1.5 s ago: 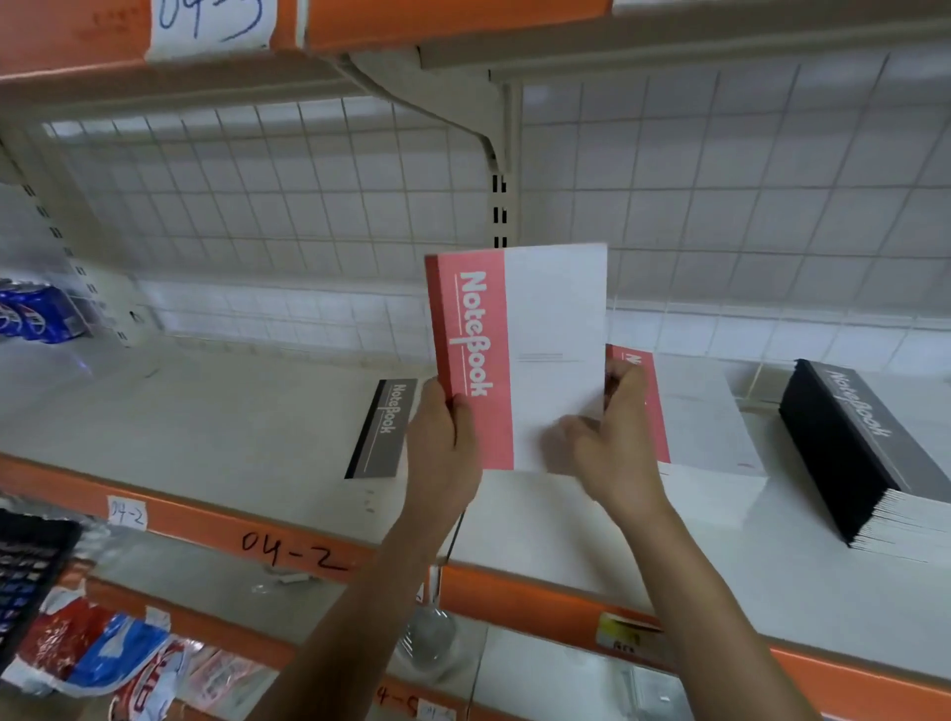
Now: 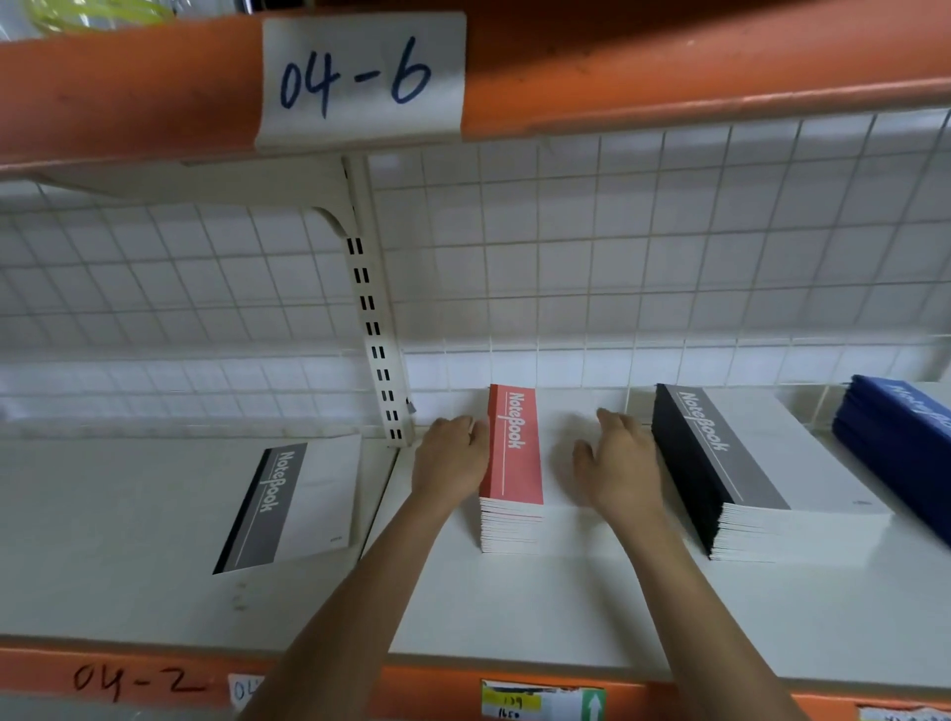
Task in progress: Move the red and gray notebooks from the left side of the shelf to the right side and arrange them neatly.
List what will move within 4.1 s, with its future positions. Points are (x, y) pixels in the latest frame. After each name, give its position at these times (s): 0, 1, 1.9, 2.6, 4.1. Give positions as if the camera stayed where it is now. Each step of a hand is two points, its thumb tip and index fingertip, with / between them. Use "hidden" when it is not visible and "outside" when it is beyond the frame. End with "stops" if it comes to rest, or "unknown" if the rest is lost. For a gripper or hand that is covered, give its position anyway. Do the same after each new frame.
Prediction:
gray and white notebook: (297, 501) (300, 506) (573, 400) (757, 441) (764, 448)
left hand: (477, 418)/(472, 456) (256, 523)/(233, 531) (535, 445)/(510, 400) (797, 502)/(758, 445) outside
right hand: (585, 443)/(598, 413) (337, 543)/(348, 543) (652, 447)/(651, 405) (825, 464)/(819, 458) outside

